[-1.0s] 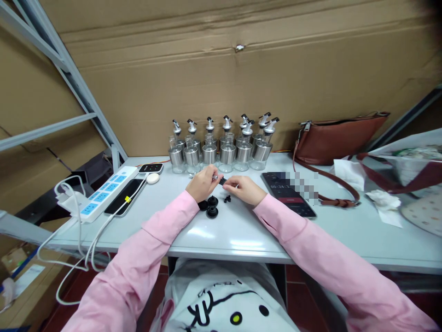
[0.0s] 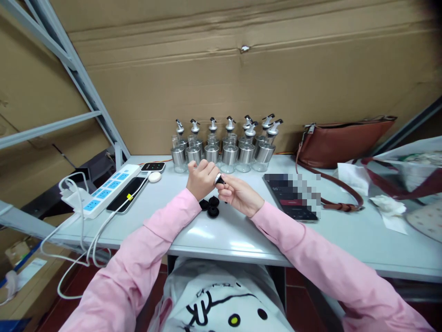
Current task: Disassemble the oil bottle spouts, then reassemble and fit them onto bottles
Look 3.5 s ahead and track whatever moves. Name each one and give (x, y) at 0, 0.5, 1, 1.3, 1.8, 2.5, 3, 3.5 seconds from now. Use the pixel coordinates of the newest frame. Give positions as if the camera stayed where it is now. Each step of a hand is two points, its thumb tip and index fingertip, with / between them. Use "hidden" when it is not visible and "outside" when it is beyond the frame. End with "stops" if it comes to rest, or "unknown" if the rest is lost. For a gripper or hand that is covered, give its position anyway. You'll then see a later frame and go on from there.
left hand: (220, 171)/(215, 177) (219, 173)/(216, 178) (217, 173)/(214, 178) (216, 172)/(214, 177) (223, 182)/(218, 178) (224, 173)/(216, 184) (221, 174)/(206, 182) (219, 169)/(201, 178)
right hand: (220, 174)/(223, 180) (219, 181)/(230, 183) (220, 184)/(227, 184) (217, 177)/(225, 181) (223, 174)/(230, 178) (229, 176)/(238, 179) (222, 186)/(233, 187) (224, 184)/(225, 191)

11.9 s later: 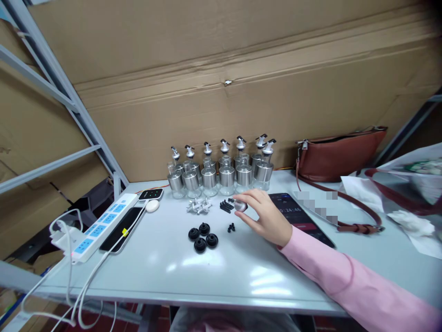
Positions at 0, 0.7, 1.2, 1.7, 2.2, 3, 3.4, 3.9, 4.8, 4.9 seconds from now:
silver pour spout body: (240, 206) (227, 202) (222, 213) (218, 216) (218, 220) (219, 227) (215, 218) (210, 208) stops
round black spout base: hidden (226, 209) (217, 216) (215, 220) hidden hidden hidden hidden hidden hidden
black spout lever: (232, 200) (230, 192) (229, 204) (222, 208) (223, 213) (222, 220) (234, 205) (234, 199) (230, 203) (231, 203)
right hand: (236, 212)/(232, 200) (222, 209)/(233, 207) (229, 206)/(234, 212) (229, 208)/(224, 205) (220, 221)/(225, 208) (218, 224)/(223, 216) (234, 199)/(235, 213) (242, 197)/(240, 198) (238, 207)/(231, 206) (236, 209)/(232, 207)

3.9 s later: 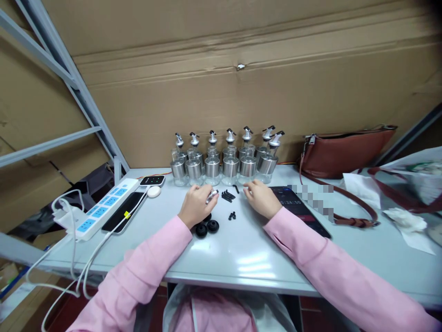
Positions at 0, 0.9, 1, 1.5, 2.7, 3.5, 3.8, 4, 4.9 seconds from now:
black spout lever: (236, 188) (232, 192) (232, 193) (233, 192) hidden (230, 194) stops
small black spout cap: hidden hidden hidden hidden (225, 197) (231, 200) (233, 205) (235, 210) (237, 212)
left hand: (217, 194)/(212, 198) (217, 196)/(219, 195) (217, 197)/(219, 196) (218, 198)/(219, 197) (224, 203)/(224, 199) (220, 197)/(220, 195) (215, 193)/(215, 191) stops
right hand: (244, 187)/(241, 188) (239, 196)/(232, 195) (237, 198)/(233, 196) (238, 195)/(233, 195) (224, 201)/(223, 203) (233, 200)/(229, 202) (235, 204)/(231, 208) (239, 206)/(233, 212) (242, 215)/(237, 215)

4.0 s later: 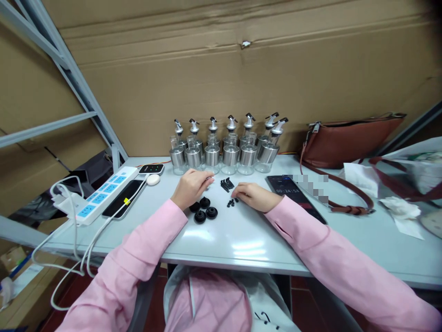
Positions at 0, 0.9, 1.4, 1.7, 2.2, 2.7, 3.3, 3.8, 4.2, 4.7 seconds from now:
right hand: (238, 194)/(232, 199) (241, 202)/(236, 203) (232, 215)/(225, 203) (227, 212)/(224, 209) (236, 214)/(229, 206) (232, 212)/(228, 203) (229, 209)/(228, 205) (222, 179)/(220, 182) (219, 174)/(223, 180) (215, 182)/(226, 187)

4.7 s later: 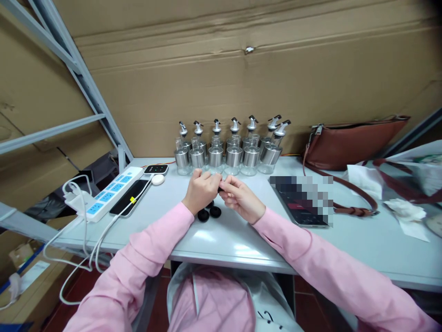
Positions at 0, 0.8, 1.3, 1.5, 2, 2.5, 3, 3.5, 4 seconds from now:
silver pour spout body: hidden (218, 186) hidden hidden hidden hidden (195, 173) (204, 180) hidden
round black spout base: (220, 188) (220, 188) (219, 190) (215, 190) (215, 189) (215, 189) (223, 191) (219, 202) (219, 203)
left hand: (219, 180)/(218, 183) (215, 191)/(223, 182) (213, 191)/(216, 190) (212, 193)/(212, 192) (210, 190)/(212, 190) (210, 184)/(210, 185) (201, 174)/(199, 169) (213, 189)/(209, 170) (214, 187)/(211, 174)
right hand: (219, 182)/(230, 187) (219, 190)/(228, 189) (218, 191)/(226, 193) (218, 194)/(220, 200) (217, 194)/(220, 192) (216, 191)/(219, 197) (224, 193)/(218, 191) (224, 203)/(215, 199) (230, 200)/(215, 197)

